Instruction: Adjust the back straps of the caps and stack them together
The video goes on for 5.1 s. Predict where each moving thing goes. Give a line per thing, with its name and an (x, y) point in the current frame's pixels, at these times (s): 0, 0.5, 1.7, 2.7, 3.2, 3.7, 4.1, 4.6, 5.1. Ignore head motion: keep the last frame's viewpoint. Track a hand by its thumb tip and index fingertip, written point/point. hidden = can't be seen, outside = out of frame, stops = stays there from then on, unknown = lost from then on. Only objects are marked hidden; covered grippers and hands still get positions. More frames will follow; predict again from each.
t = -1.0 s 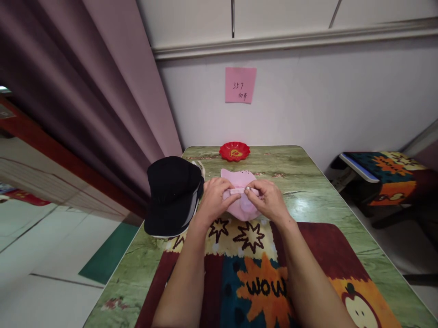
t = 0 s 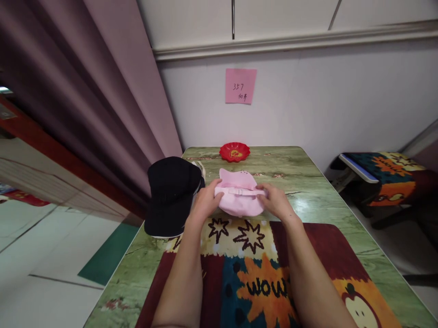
pink baseball cap: (240, 194) (238, 194) (262, 196) (252, 168) (304, 182) (303, 180) (302, 179) (309, 182) (309, 182)
left hand: (221, 194)/(223, 183) (208, 182)/(210, 176) (244, 204)/(247, 185) (236, 180)/(236, 181) (237, 183)/(235, 184) (235, 181)/(233, 182) (231, 182)/(228, 182) (185, 174)/(158, 167) (164, 179)/(152, 180)
right hand: (260, 195)/(256, 189) (265, 196)/(263, 187) (285, 176)/(288, 173) (283, 177)/(284, 172) (329, 192)/(331, 190) unknown

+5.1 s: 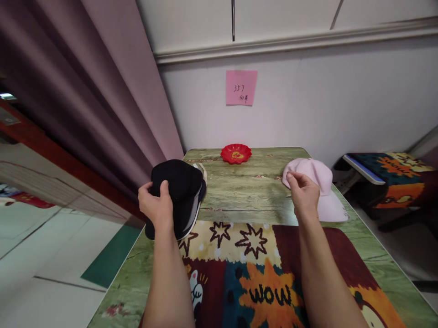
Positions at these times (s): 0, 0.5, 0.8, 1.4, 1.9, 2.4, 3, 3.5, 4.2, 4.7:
black baseball cap: (175, 193) (175, 194) (164, 185) (265, 193) (261, 185) (249, 188) (246, 187) (244, 189) (247, 191) (241, 190)
left hand: (165, 183)/(153, 183) (159, 184)/(152, 190) (144, 182)/(139, 192) (241, 185)/(235, 192) (240, 184)/(260, 205) (239, 192)/(231, 183) (252, 205)/(247, 204) (247, 206)/(243, 200) (242, 219)/(252, 200) (246, 214)/(247, 210)
right hand: (288, 174)/(289, 173) (284, 175)/(283, 175) (275, 176)/(274, 177) (283, 177)/(281, 165) (265, 193)/(264, 198) (274, 207)/(260, 198) (257, 197)/(251, 196) (256, 191)/(265, 198) (257, 186)/(259, 198) (253, 189)/(255, 199)

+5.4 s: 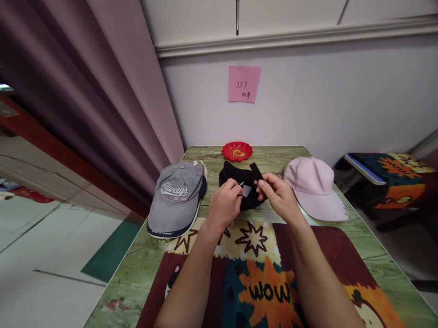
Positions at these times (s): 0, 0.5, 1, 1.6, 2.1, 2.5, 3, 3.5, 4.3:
left hand: (240, 196)/(243, 197) (242, 193)/(249, 189) (247, 193)/(250, 196) (241, 193)/(247, 187) (244, 191)/(246, 191) (247, 189)/(244, 191) (243, 190)/(247, 192) (251, 193)/(250, 186) (245, 190)/(243, 183)
right hand: (259, 181)/(257, 185) (248, 190)/(247, 190) (246, 198)/(248, 194) (250, 190)/(248, 188) (249, 187)/(249, 191) (249, 185)/(252, 188) (245, 188)/(248, 186) (247, 185)/(250, 188) (249, 183)/(247, 184)

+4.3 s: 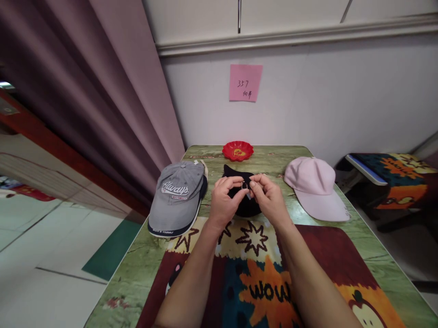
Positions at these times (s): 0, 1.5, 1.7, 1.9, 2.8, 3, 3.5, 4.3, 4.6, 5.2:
left hand: (247, 189)/(244, 182) (244, 192)/(248, 184) (247, 192)/(247, 184) (248, 191)/(247, 183) (248, 197)/(249, 188) (250, 199)/(252, 190) (248, 198)/(250, 190) (244, 187)/(242, 192) (232, 181)/(233, 185) (241, 187)/(238, 192)
right hand: (251, 182)/(248, 184) (247, 187)/(248, 193) (249, 185)/(249, 190) (250, 185)/(248, 189) (249, 192)/(251, 199) (250, 194)/(251, 200) (248, 190)/(248, 192) (243, 195)/(241, 188) (247, 194)/(242, 188) (244, 191)/(249, 199)

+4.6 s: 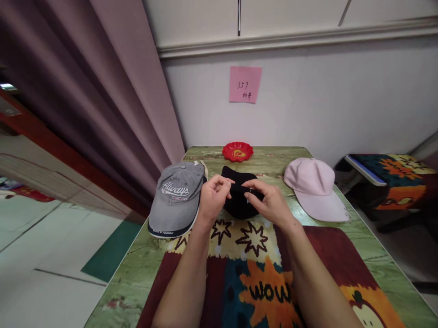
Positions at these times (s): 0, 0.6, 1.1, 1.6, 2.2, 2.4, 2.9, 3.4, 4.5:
left hand: (232, 182)/(233, 186) (241, 187)/(238, 192) (249, 199)/(246, 190) (250, 195)/(247, 189) (248, 194)/(248, 189) stops
right hand: (247, 194)/(242, 189) (244, 191)/(249, 200) (253, 187)/(253, 193) (251, 184)/(255, 197) (250, 185)/(249, 190) (253, 184)/(254, 189) (249, 186)/(250, 188) stops

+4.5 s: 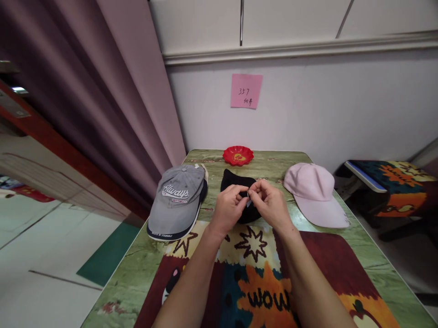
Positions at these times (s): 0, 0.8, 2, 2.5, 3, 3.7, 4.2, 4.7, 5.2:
left hand: (245, 198)/(250, 192) (245, 198)/(250, 192) (246, 199)/(248, 193) (246, 201)/(247, 193) (244, 197)/(243, 190) (243, 196)/(239, 195) (243, 192)/(239, 194) (236, 188)/(231, 189) (235, 187)/(229, 183)
right hand: (250, 192)/(250, 195) (252, 192)/(252, 190) (254, 192)/(253, 194) (253, 195)/(251, 196) (246, 200)/(241, 185) (246, 196)/(242, 189) stops

